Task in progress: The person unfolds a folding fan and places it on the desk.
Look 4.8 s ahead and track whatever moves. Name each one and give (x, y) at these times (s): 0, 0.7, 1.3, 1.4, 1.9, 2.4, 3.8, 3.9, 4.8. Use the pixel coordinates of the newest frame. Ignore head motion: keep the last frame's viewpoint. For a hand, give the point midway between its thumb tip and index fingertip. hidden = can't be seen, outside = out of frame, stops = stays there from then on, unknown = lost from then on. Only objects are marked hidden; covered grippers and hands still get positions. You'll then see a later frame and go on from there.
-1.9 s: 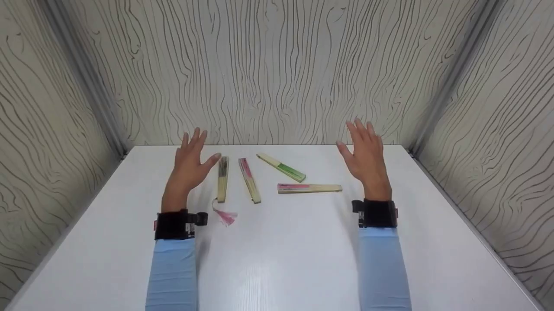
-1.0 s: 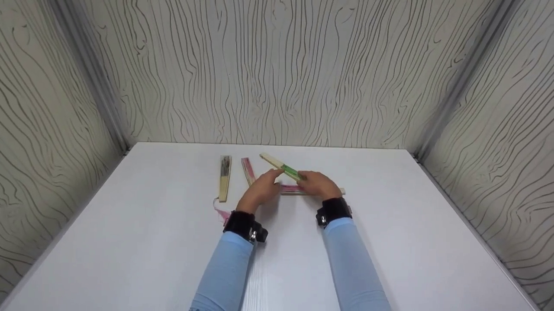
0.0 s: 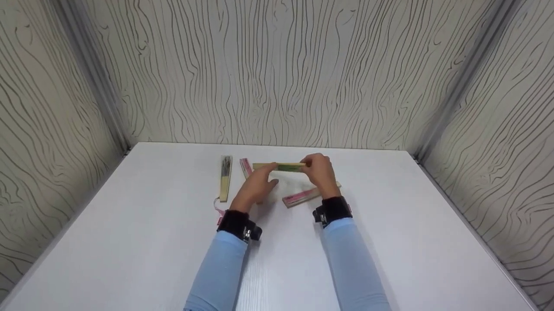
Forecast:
green folding fan: (280, 167) (279, 166) (282, 156) (283, 157) (286, 159) (285, 157) (284, 145) (284, 144) (284, 135)
left hand: (285, 179) (286, 175) (290, 164) (291, 164) (295, 170) (291, 166) (282, 165) (281, 164) (273, 160)
right hand: (307, 174) (303, 163) (299, 157) (294, 165) (292, 173) (292, 169) (302, 162) (303, 161) (308, 156)

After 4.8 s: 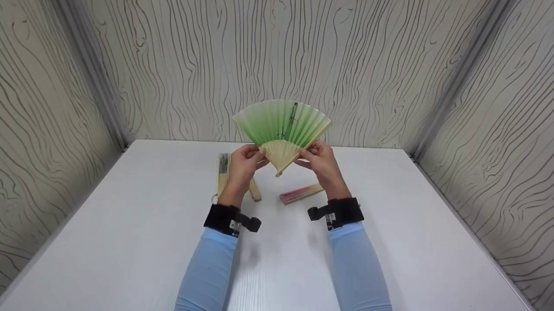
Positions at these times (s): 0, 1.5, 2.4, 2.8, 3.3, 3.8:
green folding fan: (281, 132) (276, 118) (275, 118) (317, 128) (357, 148) (373, 170)
left hand: (271, 157) (258, 150) (257, 153) (299, 147) (336, 162) (347, 174)
right hand: (305, 153) (312, 148) (312, 150) (350, 155) (384, 180) (403, 196)

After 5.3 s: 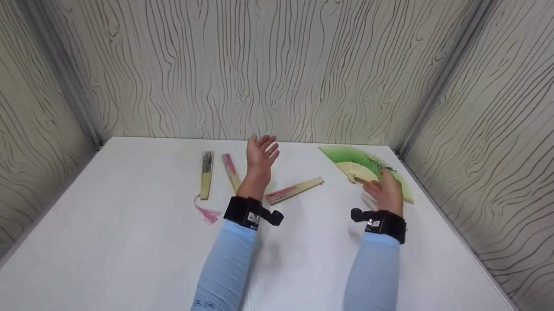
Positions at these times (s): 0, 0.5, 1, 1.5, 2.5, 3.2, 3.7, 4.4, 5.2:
pink and white folding fan: (295, 190) (295, 190) (295, 190) (289, 192) (266, 203) (266, 203) (267, 184) (263, 175) (274, 148)
left hand: (270, 145) (282, 151) (285, 194) (289, 210) (274, 196) (272, 203) (274, 193) (269, 166) (280, 163)
right hand: (387, 180) (323, 160) (299, 189) (295, 196) (274, 206) (275, 203) (269, 194) (275, 169) (282, 153)

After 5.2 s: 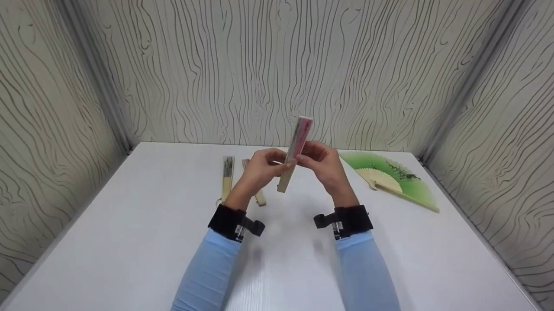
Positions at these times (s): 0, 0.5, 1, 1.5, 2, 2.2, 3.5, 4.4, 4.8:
pink and white folding fan: (293, 154) (292, 152) (292, 152) (291, 152) (291, 151) (292, 150) (290, 143) (288, 133) (286, 131)
left hand: (299, 169) (299, 169) (298, 167) (295, 166) (292, 165) (291, 165) (282, 163) (275, 158) (272, 155)
right hand: (302, 159) (300, 162) (298, 164) (299, 163) (301, 164) (302, 164) (310, 161) (319, 155) (320, 154)

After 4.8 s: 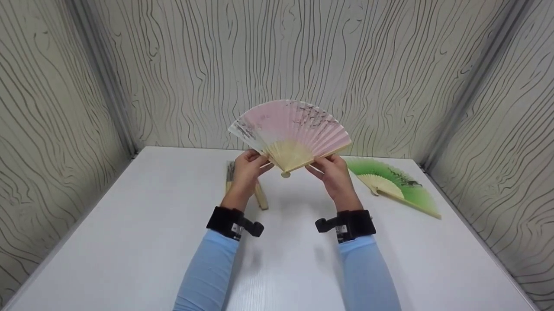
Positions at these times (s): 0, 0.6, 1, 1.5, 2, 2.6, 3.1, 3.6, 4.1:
pink and white folding fan: (289, 136) (285, 126) (284, 125) (283, 127) (279, 132) (313, 156) (323, 172) (331, 180) (329, 179)
left hand: (275, 159) (268, 160) (266, 160) (263, 160) (260, 159) (289, 160) (298, 177) (307, 186) (315, 190)
right hand: (322, 159) (325, 159) (325, 160) (331, 155) (342, 178) (353, 214) (361, 226) (371, 228) (371, 225)

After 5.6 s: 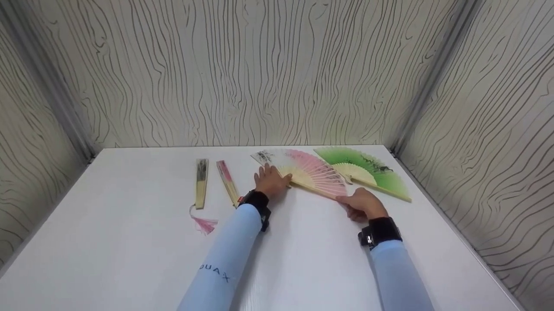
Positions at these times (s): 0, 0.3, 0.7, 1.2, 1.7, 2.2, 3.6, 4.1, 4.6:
pink bamboo folding fan: (229, 183) (229, 183) (229, 183) (229, 183) (229, 183) (227, 188) (231, 178) (226, 162) (222, 153)
left hand: (287, 178) (287, 172) (284, 154) (234, 142) (219, 150) (234, 176) (240, 185) (238, 171) (237, 162)
right hand: (349, 212) (350, 208) (348, 169) (309, 146) (260, 157) (245, 182) (247, 200) (242, 185) (239, 179)

